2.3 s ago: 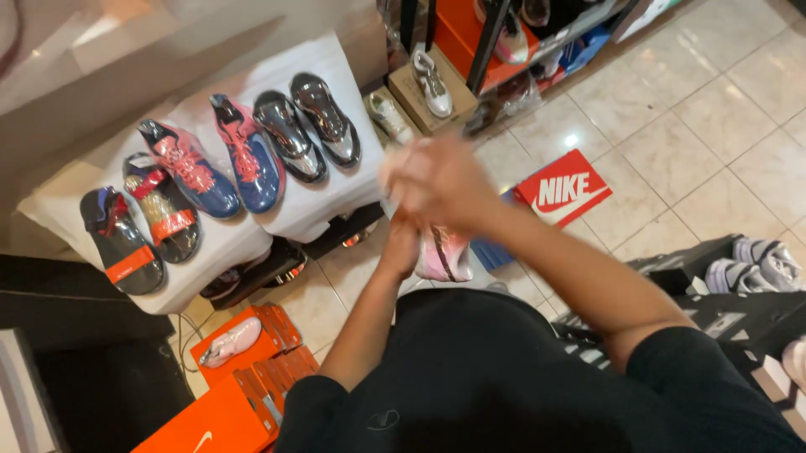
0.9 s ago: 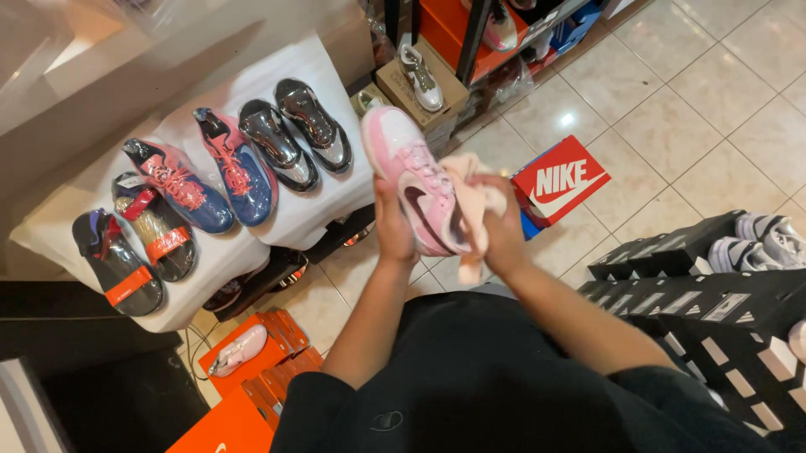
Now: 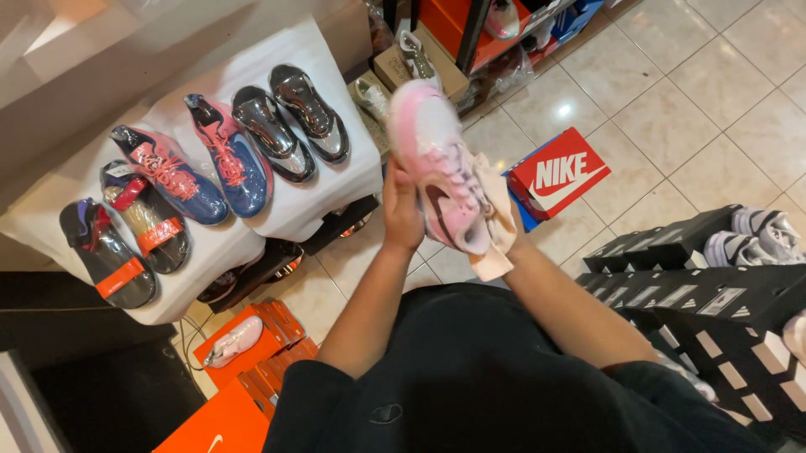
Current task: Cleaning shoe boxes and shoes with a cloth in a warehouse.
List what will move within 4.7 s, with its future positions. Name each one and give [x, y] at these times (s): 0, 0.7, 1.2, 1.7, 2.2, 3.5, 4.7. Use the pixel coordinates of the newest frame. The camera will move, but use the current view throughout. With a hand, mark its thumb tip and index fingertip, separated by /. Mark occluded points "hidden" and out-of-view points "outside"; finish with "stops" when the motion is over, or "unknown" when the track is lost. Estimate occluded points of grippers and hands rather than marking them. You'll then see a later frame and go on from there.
pale peach cleaning cloth: [495, 220] [497, 127] [539, 124] [450, 200] [302, 196] [514, 198] [563, 173]
pink Nike sneaker with dark swoosh: [436, 166] [462, 217] [487, 202] [379, 180] [241, 144] [221, 170] hidden
left hand: [402, 172]/[403, 132] [437, 218]/[439, 175] [467, 211]/[468, 166] [359, 211]/[359, 165] [259, 165]/[211, 137] [467, 198]/[472, 183] [512, 189]/[505, 181]
right hand: [488, 168]/[486, 140] [488, 134]/[496, 115] [539, 134]/[550, 111] [433, 168]/[422, 166] [268, 164]/[269, 159] [508, 183]/[521, 174] [564, 174]/[563, 181]

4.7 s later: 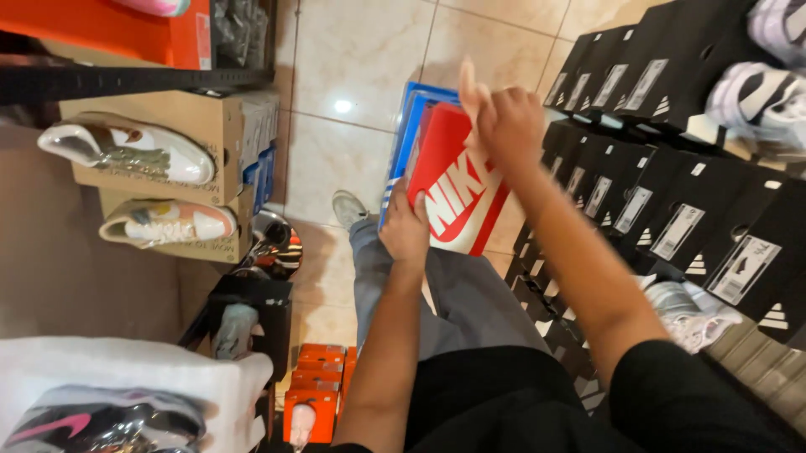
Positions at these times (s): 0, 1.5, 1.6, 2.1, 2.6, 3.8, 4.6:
pale peach cleaning cloth: [474, 98] [469, 265] [481, 270] [391, 174] [395, 141] [438, 205] [403, 132]
red Nike shoe box: [461, 182] [464, 165] [471, 162] [469, 166] [469, 164] [486, 156] [443, 175]
left hand: [420, 192]/[400, 179] [415, 177]/[401, 165] [418, 182]/[400, 166] [403, 190]/[387, 175] [409, 159]/[399, 159] [391, 261]/[379, 211] [349, 241]/[337, 194]
right hand: [477, 102]/[484, 108] [455, 272]/[469, 271] [464, 281]/[467, 275] [467, 198]/[517, 147] [451, 195]/[504, 142] [468, 167]/[447, 187] [417, 144]/[408, 126]

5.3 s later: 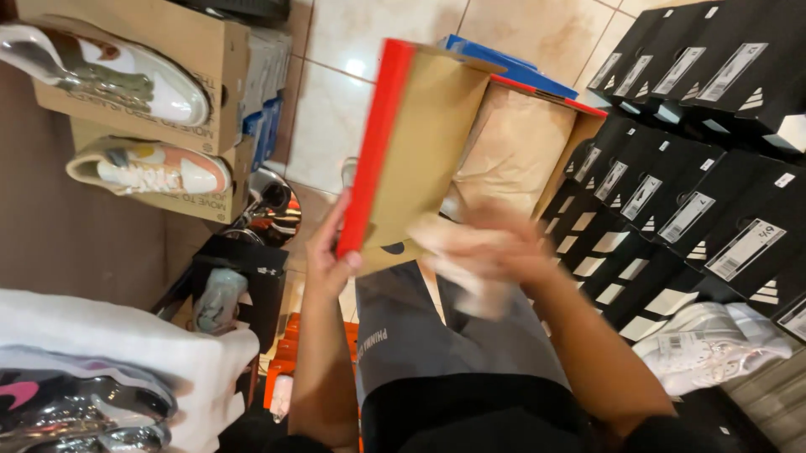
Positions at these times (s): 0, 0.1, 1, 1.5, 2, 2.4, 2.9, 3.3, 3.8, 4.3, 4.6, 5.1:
pale peach cleaning cloth: [460, 258] [584, 288] outside outside outside outside outside [481, 273] [435, 108] outside [485, 6] [428, 85]
red Nike shoe box: [460, 157] [498, 172] [433, 337] outside outside outside outside outside hidden hidden hidden hidden
blue Adidas shoe box: [510, 65] [510, 65] [510, 65] [510, 65] [510, 65] [510, 65] [510, 65] [510, 65] [482, 19] [461, 27] [456, 21] [471, 22]
left hand: [356, 259]/[349, 196] [372, 265]/[385, 194] [394, 406]/[345, 342] outside outside outside outside [362, 349]/[362, 327] [395, 78]/[374, 51] [422, 93]/[385, 67] [417, 91]/[380, 64] [388, 89]/[384, 64]
right hand: [485, 255]/[476, 235] [598, 274]/[581, 255] [517, 438]/[491, 341] outside outside outside outside [524, 257]/[535, 213] [433, 141]/[442, 93] outside outside [437, 124]/[422, 87]

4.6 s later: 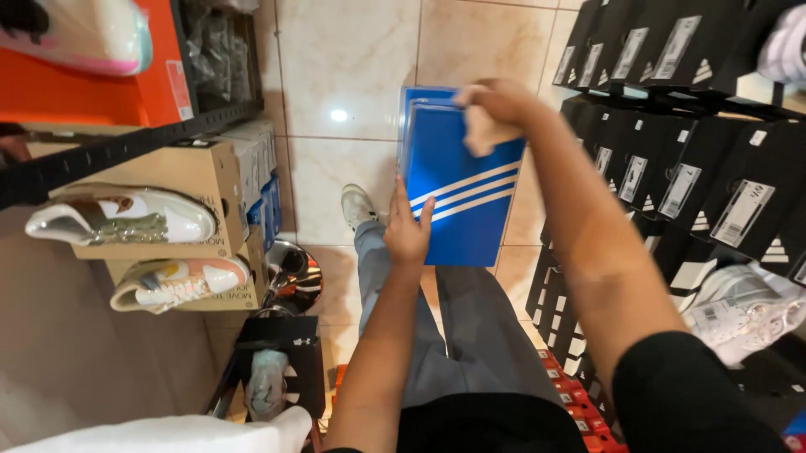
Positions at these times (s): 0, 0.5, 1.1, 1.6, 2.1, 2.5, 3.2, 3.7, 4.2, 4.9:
pale peach cleaning cloth: [482, 126] [441, 195] [463, 213] [482, 209] [440, 248] [443, 263] [419, 103] [404, 209] [552, 173] [561, 146]
blue Adidas shoe box: [462, 185] [475, 188] [481, 178] [481, 168] [473, 168] [486, 174] [491, 181] [515, 174] [506, 176] [499, 178]
left hand: [432, 200]/[399, 177] [409, 200]/[402, 176] [408, 199]/[402, 175] [426, 189]/[397, 165] [421, 187]/[404, 166] [409, 224]/[404, 205] [427, 128]/[425, 115] [413, 217]/[416, 223] [551, 173]/[546, 148] [585, 174]/[564, 157]
right hand: [472, 96]/[468, 90] [452, 226]/[437, 196] [460, 241]/[447, 217] [491, 185]/[507, 180] [475, 224]/[488, 215] [469, 233]/[475, 222] [476, 198]/[527, 175] [491, 192]/[535, 167] [535, 265]/[532, 233] [553, 246]/[534, 232]

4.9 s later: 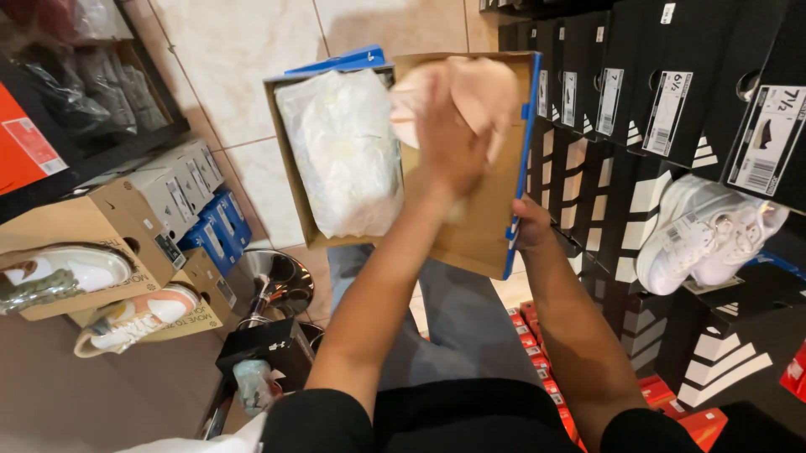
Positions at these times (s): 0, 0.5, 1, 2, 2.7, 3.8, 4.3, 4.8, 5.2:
pale peach cleaning cloth: [456, 103] [367, 208] [310, 208] [368, 320] outside outside outside outside outside
blue Adidas shoe box: [403, 161] [401, 154] [377, 139] [422, 225] outside outside outside outside outside
left hand: [490, 130]/[469, 113] [346, 245]/[353, 238] [342, 199]/[301, 176] [393, 310]/[326, 223] outside outside outside outside outside
right hand: [514, 206]/[493, 194] [516, 213]/[478, 156] [403, 168]/[428, 131] [486, 254]/[494, 198] outside outside outside outside outside

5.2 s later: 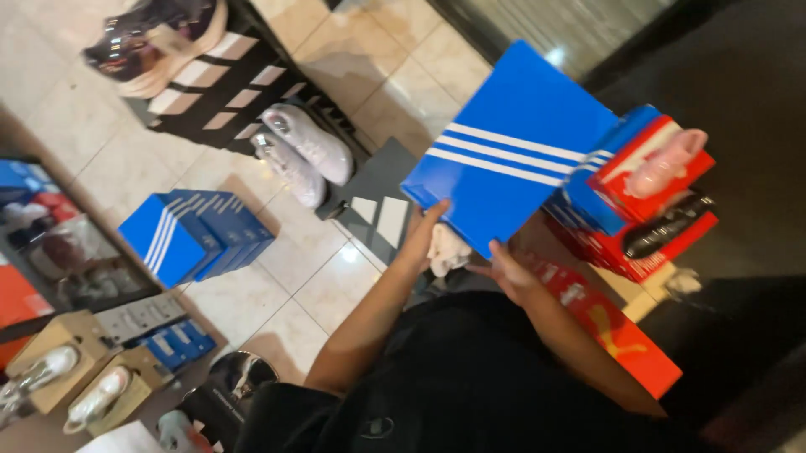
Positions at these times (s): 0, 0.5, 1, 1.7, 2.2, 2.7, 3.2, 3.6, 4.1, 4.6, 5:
pale peach cleaning cloth: [447, 249] [481, 162] [489, 147] [503, 175] [507, 183] [495, 177] [373, 181] [276, 259] [200, 287] [159, 259] [152, 228]
blue Adidas shoe box: [510, 148] [537, 73] [528, 88] [526, 139] [519, 149] [497, 120] [497, 120] [497, 120] hidden hidden hidden
left hand: [449, 199]/[437, 192] [495, 111]/[468, 122] [492, 112]/[465, 122] [504, 148]/[492, 150] [505, 165]/[500, 167] [513, 170]/[514, 161] [370, 191]/[363, 177] [274, 272]/[268, 264] [191, 300]/[192, 292] [163, 286]/[162, 288] [174, 279]/[170, 280]
right hand: [489, 241]/[484, 222] [517, 162]/[510, 161] [516, 135]/[504, 138] [525, 170]/[515, 170] [524, 180]/[517, 175] [519, 181]/[507, 174] [382, 184]/[392, 162] [275, 269]/[284, 240] [197, 287]/[197, 271] [166, 274]/[156, 256] [156, 242]/[150, 230]

